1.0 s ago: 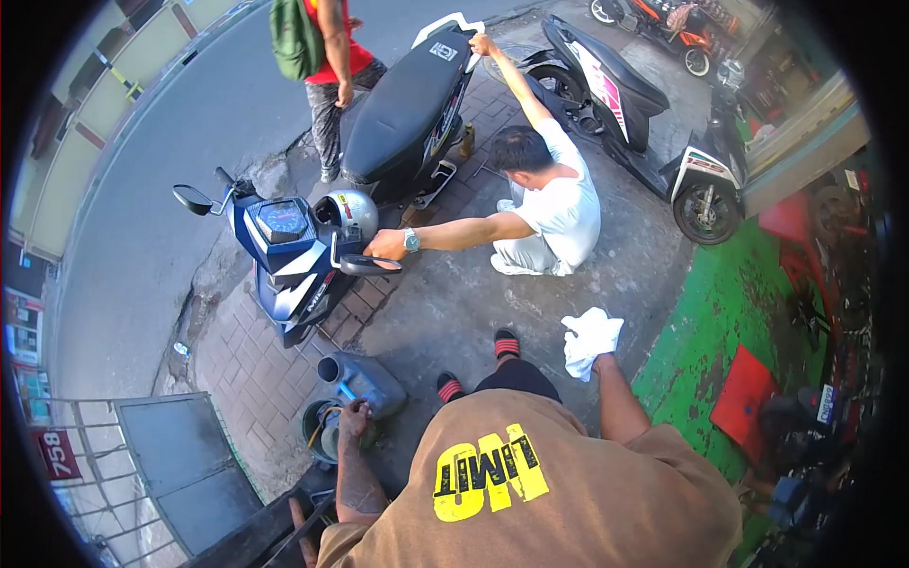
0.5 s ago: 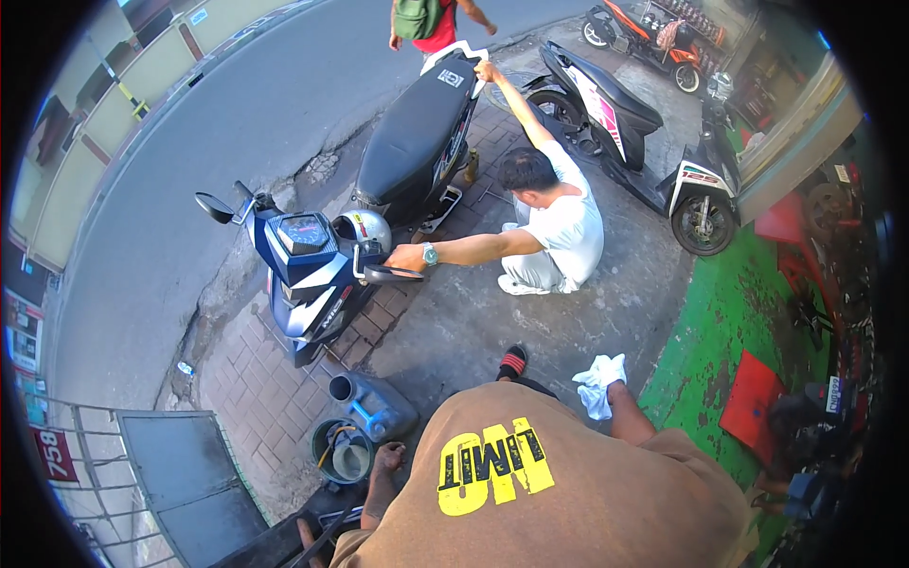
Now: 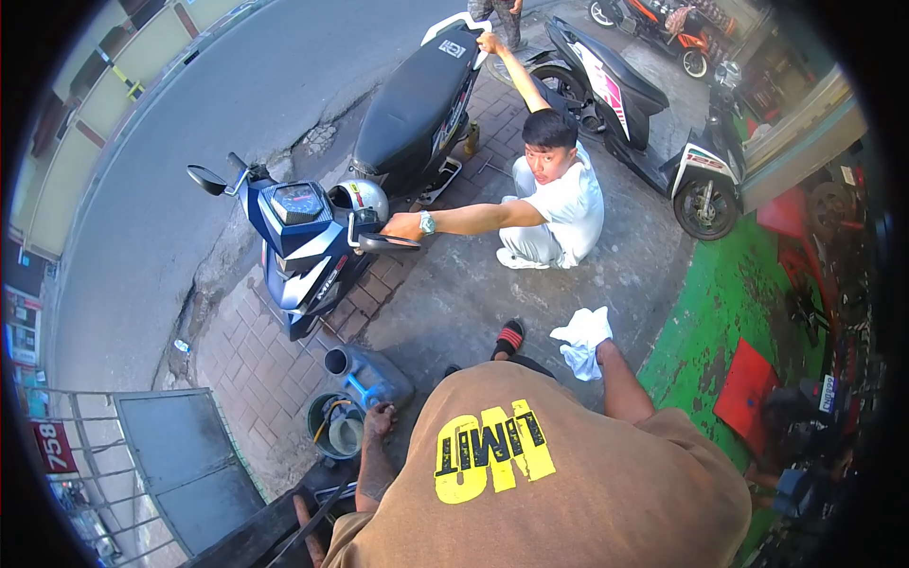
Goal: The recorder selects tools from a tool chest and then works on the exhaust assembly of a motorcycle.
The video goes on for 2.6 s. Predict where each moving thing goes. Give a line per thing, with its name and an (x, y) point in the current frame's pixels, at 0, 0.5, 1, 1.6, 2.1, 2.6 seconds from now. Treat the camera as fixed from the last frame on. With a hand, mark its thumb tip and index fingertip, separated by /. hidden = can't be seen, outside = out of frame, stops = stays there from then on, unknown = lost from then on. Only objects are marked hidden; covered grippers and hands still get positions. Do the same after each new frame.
white cloth rag: (582, 341) (585, 371) (580, 379) (574, 382) (573, 376) (567, 381)
left hand: (392, 406)/(392, 403) (391, 413)/(390, 411) (393, 407)/(392, 404) (390, 403)/(391, 400) (385, 411)/(385, 407) (405, 425)/(402, 423)
right hand: (562, 336)/(572, 330) (572, 357)/(582, 353) (569, 360)/(579, 354) (563, 360)/(567, 362) (550, 369)/(564, 365) (560, 367)/(565, 363)

